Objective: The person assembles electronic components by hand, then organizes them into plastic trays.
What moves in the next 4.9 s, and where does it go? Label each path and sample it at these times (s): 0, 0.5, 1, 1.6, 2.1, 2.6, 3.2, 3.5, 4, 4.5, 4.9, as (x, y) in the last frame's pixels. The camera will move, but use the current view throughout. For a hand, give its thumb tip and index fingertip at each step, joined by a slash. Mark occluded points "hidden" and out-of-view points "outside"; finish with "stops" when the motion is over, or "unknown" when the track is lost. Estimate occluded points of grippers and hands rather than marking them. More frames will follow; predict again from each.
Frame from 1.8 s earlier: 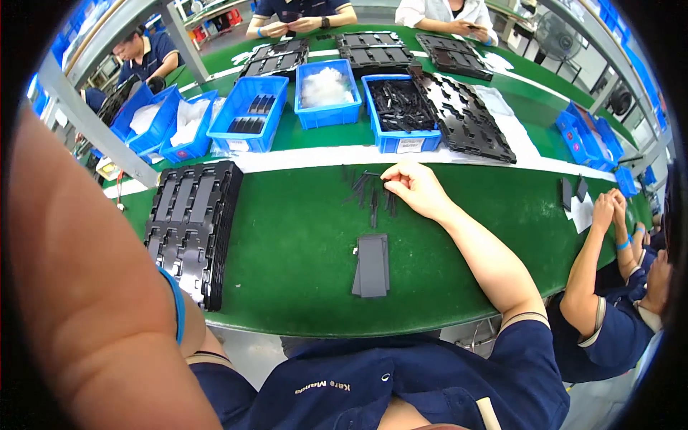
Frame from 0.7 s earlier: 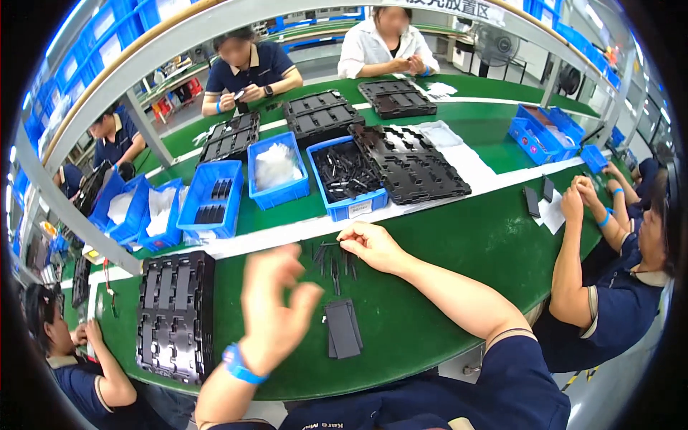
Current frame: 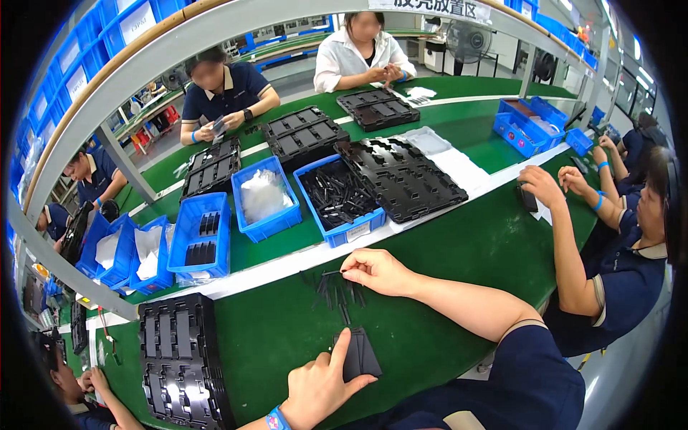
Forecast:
dark gray rectangular panel: (356, 354) (352, 344) (338, 332) (329, 328) stops
thin black plastic strip: (332, 272) (334, 273) (334, 272) (334, 273) (329, 308) stops
left hand: (372, 382)/(342, 332) (350, 361)/(343, 323) (341, 349)/(319, 305) (333, 345)/(318, 306) (326, 339)/(319, 306) (330, 341)/(324, 306) (335, 342)/(326, 307) (334, 343)/(319, 307) (333, 342)/(323, 305) stops
right hand: (346, 275)/(346, 272) (347, 272)/(351, 270) (347, 283)/(346, 278) (344, 288)/(343, 284) (335, 311)/(330, 310) (333, 316)/(330, 314) stops

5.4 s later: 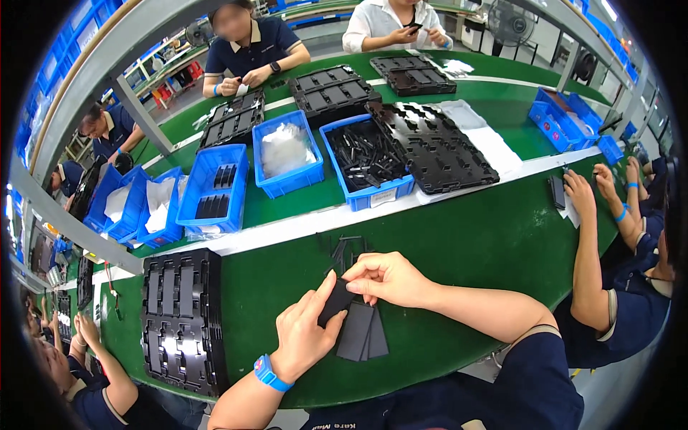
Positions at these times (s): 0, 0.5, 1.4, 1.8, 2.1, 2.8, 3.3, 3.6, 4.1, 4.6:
thin black plastic strip: (344, 279) (347, 281) (346, 280) (344, 273) (339, 265) (344, 269) (345, 269) (345, 272) (348, 286) (347, 289)
left hand: (340, 313)/(334, 271) (341, 316)/(337, 273) (343, 316)/(336, 271) (342, 310)/(308, 258) (338, 305)/(306, 253) (341, 306)/(330, 262) (341, 307)/(332, 264) (340, 306)/(334, 263) (345, 316)/(339, 276) (345, 316)/(339, 277)
right hand: (348, 286)/(343, 283) (350, 287)/(347, 284) (348, 287)/(343, 283) (350, 274)/(347, 272) (348, 269)/(344, 265) (349, 276)/(347, 273) (350, 276)/(347, 271) (349, 278)/(347, 274) (350, 294)/(347, 290) (351, 297)/(343, 289)

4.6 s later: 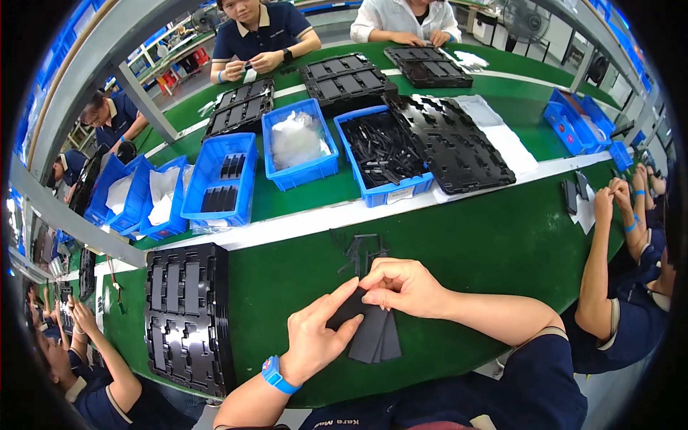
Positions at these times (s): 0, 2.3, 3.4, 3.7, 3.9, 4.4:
left hand: (358, 316)/(355, 277) (357, 316)/(335, 264) stops
right hand: (366, 297)/(358, 289) (383, 259)/(365, 250) (369, 272)/(365, 262) (370, 262)/(364, 259) (373, 260)/(365, 250) (369, 268)/(365, 263)

